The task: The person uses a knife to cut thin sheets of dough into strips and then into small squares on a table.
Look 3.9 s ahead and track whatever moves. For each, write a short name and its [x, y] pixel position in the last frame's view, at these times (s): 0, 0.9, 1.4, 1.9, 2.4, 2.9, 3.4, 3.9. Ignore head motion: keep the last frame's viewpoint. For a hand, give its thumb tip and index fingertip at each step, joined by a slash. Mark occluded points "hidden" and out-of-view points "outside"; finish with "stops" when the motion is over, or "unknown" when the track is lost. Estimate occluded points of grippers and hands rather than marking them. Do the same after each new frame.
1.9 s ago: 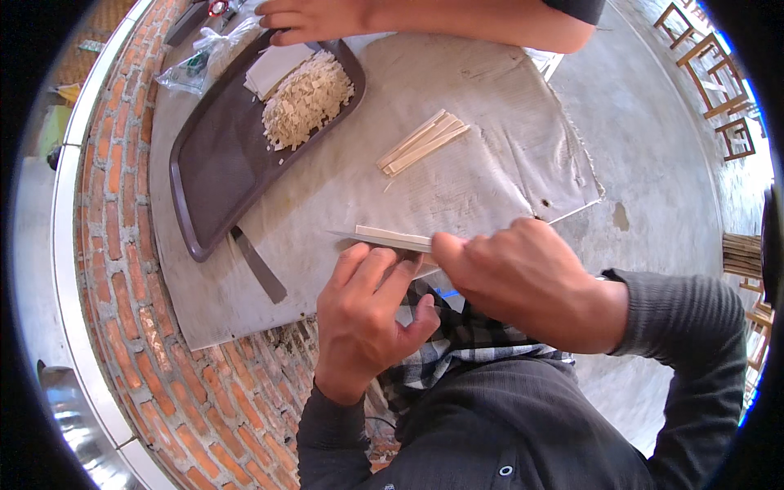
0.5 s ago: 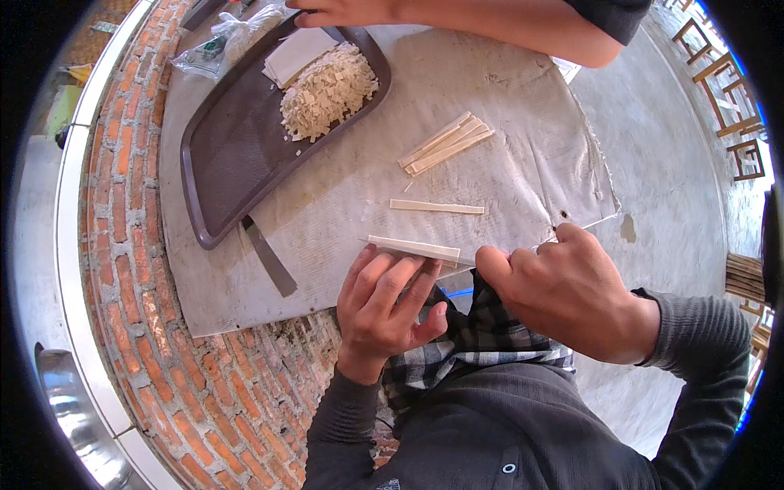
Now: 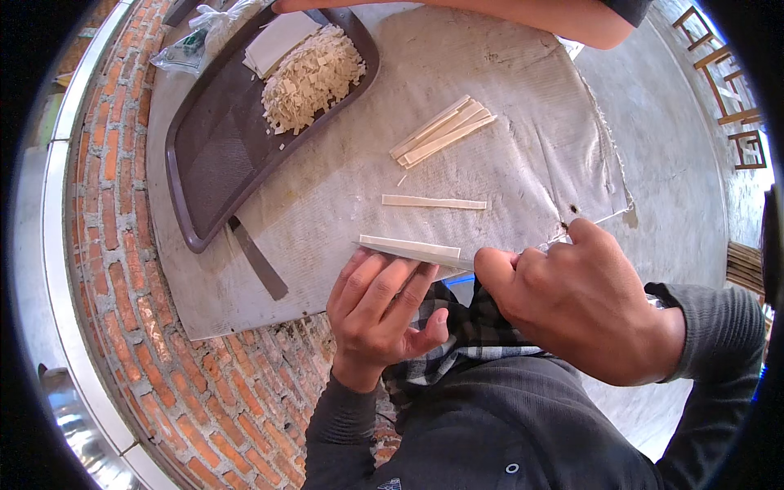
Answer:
pointed kitchen knife: [429, 258] [411, 249] [378, 239] [408, 244] [455, 234] [446, 232] [430, 260] [474, 208]
pale dough strip: [410, 249] [407, 243] [386, 232] [403, 238] [406, 249] [409, 250] stops
left hand: [441, 306]/[429, 259] [436, 298]/[428, 253] [429, 289]/[419, 254] [429, 292]/[424, 249] [428, 296]/[426, 252] [429, 298]/[426, 257] [433, 300]/[428, 256] [419, 288]/[419, 258]
right hand: [519, 287]/[527, 284] [495, 275]/[501, 265] [462, 264]/[452, 247] [495, 277]/[495, 261] [541, 255]/[548, 248] [528, 249]/[538, 245] [513, 289]/[526, 278] [555, 245]/[558, 237]

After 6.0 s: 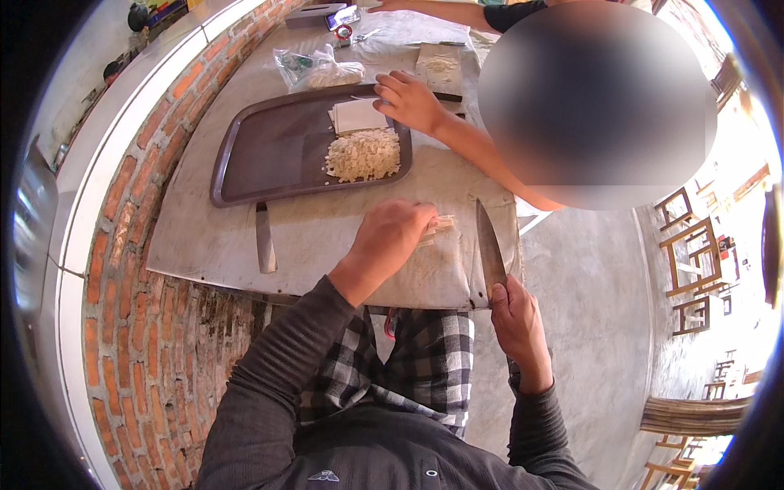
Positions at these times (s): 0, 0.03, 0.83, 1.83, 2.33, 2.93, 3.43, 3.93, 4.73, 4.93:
pointed kitchen knife: [491, 251] [490, 252] [473, 276] [418, 304] [404, 303] [431, 291] [408, 298] [408, 304] [422, 304] [436, 299]
pale dough strip: hidden hidden [348, 278] [350, 274] [351, 271] [346, 270] [336, 271] [337, 273] [359, 269] [361, 265]
left hand: [427, 224]/[426, 220] [428, 223]/[426, 219] [342, 298]/[331, 269] [334, 280]/[329, 274] [343, 279]/[342, 269] [333, 281]/[334, 269] [317, 289]/[317, 267] [316, 279]/[318, 270] [357, 275]/[362, 246] [357, 269]/[359, 244]
right hand: [496, 283]/[501, 298] [497, 283]/[502, 299] [481, 322]/[482, 305] [445, 356]/[441, 306] [435, 357]/[427, 303] [449, 342]/[450, 292] [433, 353]/[428, 300] [436, 356]/[428, 309] [437, 364]/[440, 304] [447, 360]/[452, 301]

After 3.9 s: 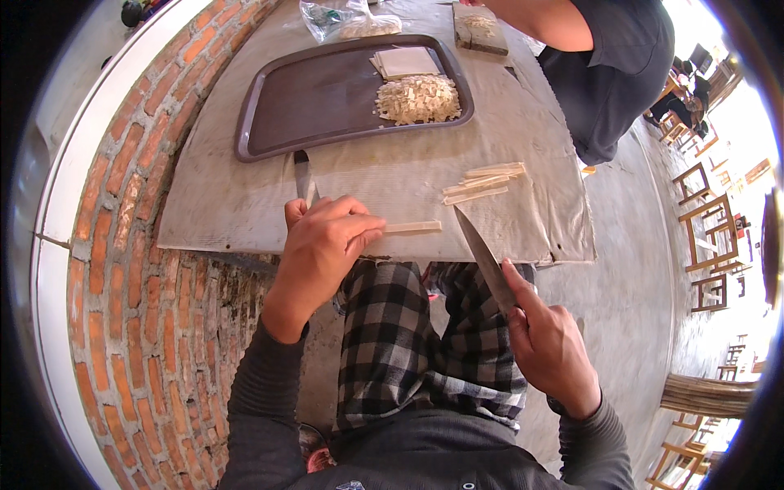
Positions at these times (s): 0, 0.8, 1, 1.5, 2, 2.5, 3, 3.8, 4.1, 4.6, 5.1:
pointed kitchen knife: [486, 260] [501, 259] [516, 253] [488, 255] [482, 248] [450, 251] [449, 250] [452, 246] [445, 231] [434, 211] [453, 245]
pale dough strip: [399, 228] [426, 222] [428, 218] [405, 227] [403, 231] [417, 222] [427, 220] [430, 219] [429, 212] [427, 221] hidden
left hand: [375, 236]/[377, 225] [425, 228]/[431, 194] [423, 223]/[427, 193] [399, 246]/[396, 207] [377, 252]/[374, 223] [404, 265]/[407, 232] [417, 267]/[416, 229] [415, 265]/[416, 234] [420, 268]/[415, 237] stops
right hand: [520, 318]/[509, 264] [520, 327]/[520, 259] [531, 321]/[533, 254] [520, 329]/[507, 263] [510, 326]/[503, 261] [484, 345]/[475, 275] [481, 343]/[475, 274] [486, 346]/[479, 270] [479, 331]/[472, 256] [463, 302]/[460, 233] [484, 343]/[480, 270]

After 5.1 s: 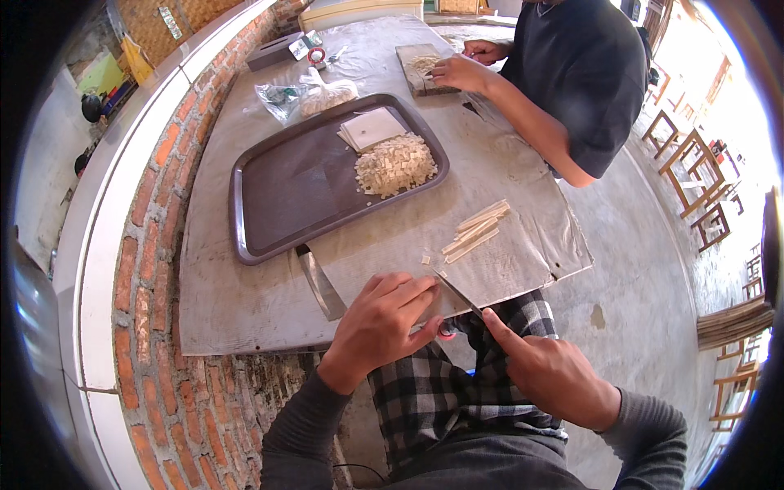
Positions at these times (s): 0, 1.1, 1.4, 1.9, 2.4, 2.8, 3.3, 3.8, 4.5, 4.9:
pointed kitchen knife: [462, 295] [449, 288] [447, 286] [446, 289] [445, 289] [443, 284] [441, 290] [437, 290] stops
pale dough strip: hidden [431, 285] [419, 292] stops
left hand: [439, 320]/[430, 296] [432, 320]/[423, 298] [417, 333]/[412, 312] [413, 331]/[406, 314] [410, 331]/[405, 316] [409, 327]/[405, 314] stops
right hand: [513, 370]/[493, 311] [502, 359]/[479, 296] [499, 359]/[479, 296] [498, 363]/[476, 303] [501, 358]/[476, 299] [499, 351]/[475, 292] [496, 361]/[474, 302] [494, 358]/[469, 300] [490, 360]/[465, 310] [494, 358]/[465, 303]

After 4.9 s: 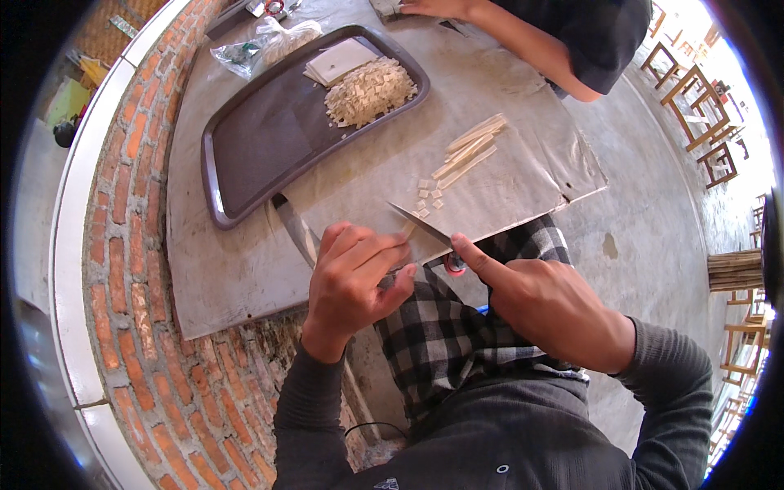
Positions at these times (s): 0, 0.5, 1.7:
right hand: [505, 298]/[465, 236] [498, 306]/[463, 246] [488, 311]/[455, 246]

